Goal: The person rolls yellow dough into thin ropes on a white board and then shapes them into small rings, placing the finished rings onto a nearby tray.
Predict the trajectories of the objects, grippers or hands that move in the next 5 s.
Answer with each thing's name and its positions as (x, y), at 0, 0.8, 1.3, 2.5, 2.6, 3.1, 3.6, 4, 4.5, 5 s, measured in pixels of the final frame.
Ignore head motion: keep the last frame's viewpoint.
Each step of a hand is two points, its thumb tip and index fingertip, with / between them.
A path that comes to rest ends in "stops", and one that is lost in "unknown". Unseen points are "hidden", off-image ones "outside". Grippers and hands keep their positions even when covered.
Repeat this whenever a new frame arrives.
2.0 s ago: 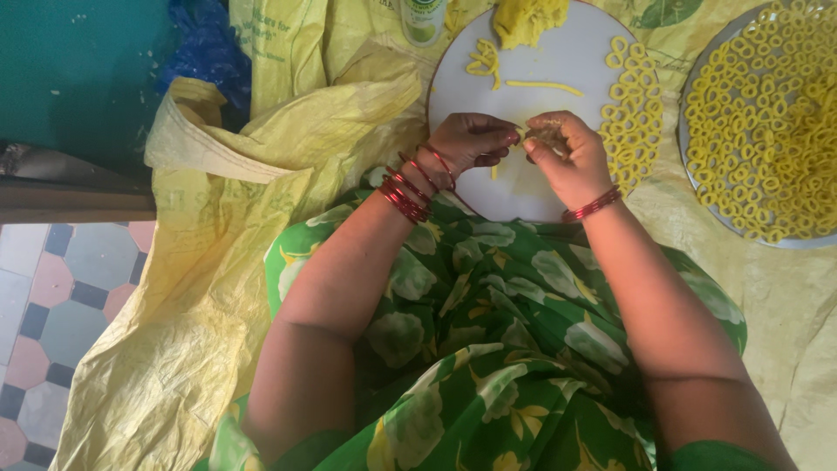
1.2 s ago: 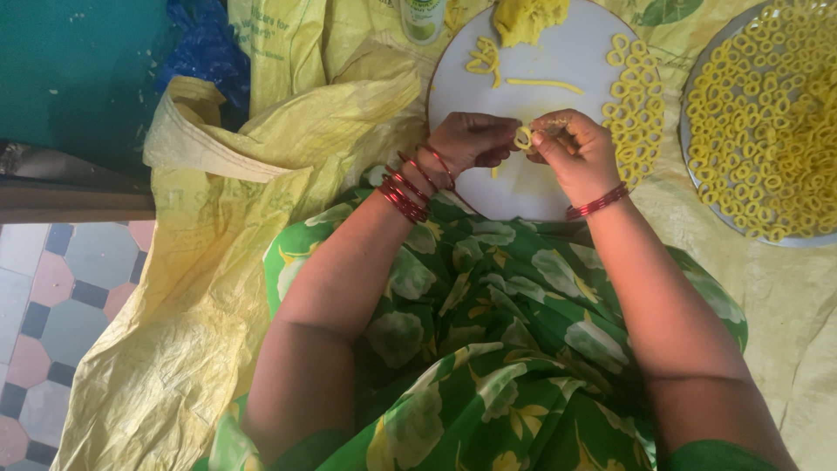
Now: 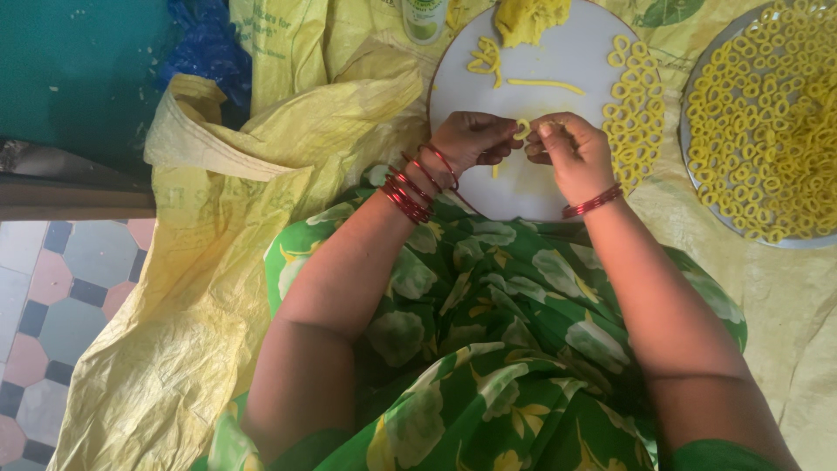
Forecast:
right hand: (541, 130)/(536, 128) (541, 135)/(539, 125) (534, 140)/(536, 124) (543, 131)/(543, 123) (540, 134)/(544, 124) (528, 143)/(531, 132) (536, 142)/(539, 117) (537, 137)/(544, 117) (535, 138)/(531, 132) (541, 130)/(537, 133)

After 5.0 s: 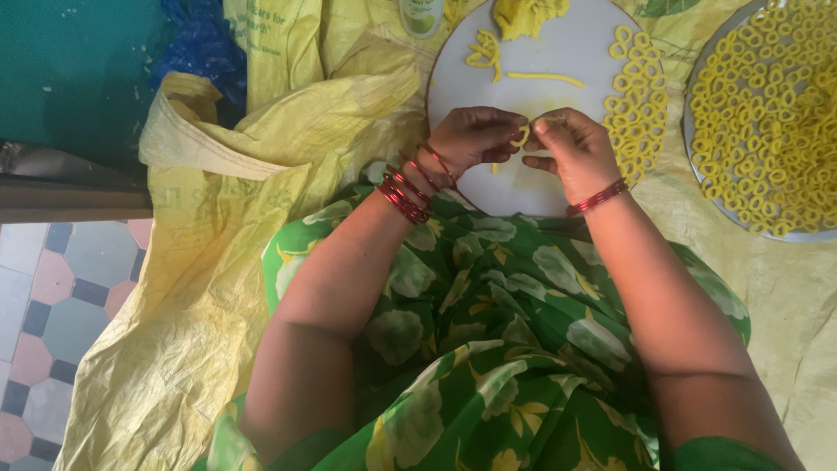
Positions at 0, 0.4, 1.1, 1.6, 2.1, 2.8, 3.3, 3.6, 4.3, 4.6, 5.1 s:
small yellow dough ring: (521, 135) (519, 135) (521, 132) (609, 117) (603, 189) hidden hidden hidden hidden hidden hidden
short yellow dough rope: (494, 166) (494, 166) (494, 166) (494, 166) (494, 166) (494, 166) (497, 155) (504, 146) (522, 142) (529, 140) (541, 135)
left hand: (512, 126)/(520, 122) (510, 126)/(517, 116) (509, 123)/(514, 109) (508, 112)/(514, 110) (509, 112)/(512, 115) (506, 114)/(512, 115) (497, 93)/(502, 97) stops
right hand: (543, 123)/(539, 126) (530, 136)/(529, 130) (530, 138)/(530, 133) (612, 132)/(619, 123) (606, 186)/(614, 183) (622, 176)/(632, 174) (508, 163)/(492, 153) (517, 154)/(520, 144) (486, 207)/(481, 159) (518, 165)/(537, 113) (525, 155)/(547, 106)

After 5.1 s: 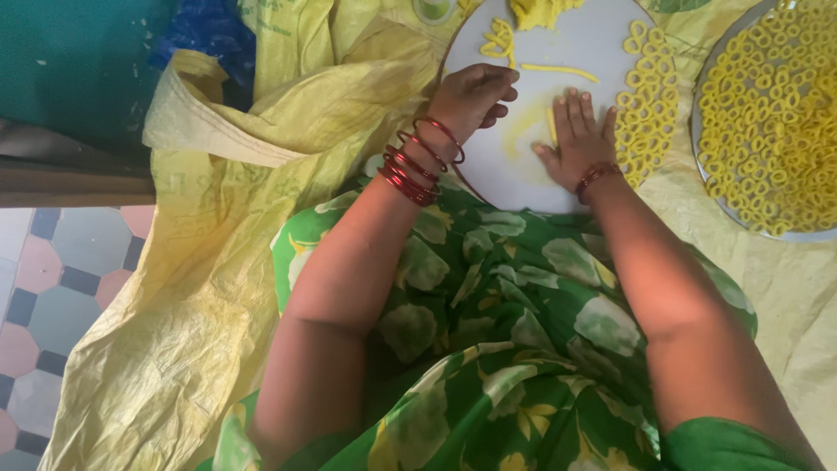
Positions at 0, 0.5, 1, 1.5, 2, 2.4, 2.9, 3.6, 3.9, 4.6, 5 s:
right hand: (530, 146)/(554, 96) (516, 154)/(538, 104) (486, 185)/(493, 134) (480, 184)/(491, 129) (497, 168)/(514, 113) (527, 141)/(560, 93) (505, 154)/(531, 104) (507, 146)/(535, 94) (484, 164)/(503, 110) (479, 180)/(494, 126) (495, 157)/(521, 103)

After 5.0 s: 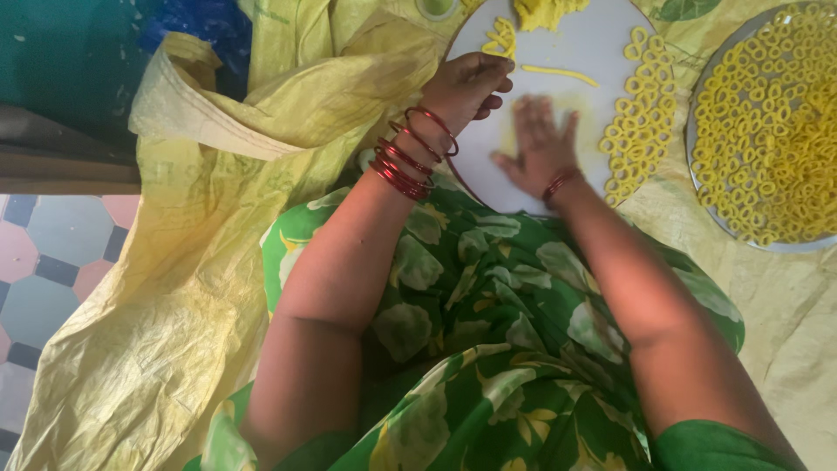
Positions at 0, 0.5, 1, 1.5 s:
short yellow dough rope: hidden (531, 119) (508, 125) (506, 122)
right hand: (494, 157)/(522, 104) (548, 135)/(589, 81) (484, 188)/(510, 138) (486, 187)/(506, 134)

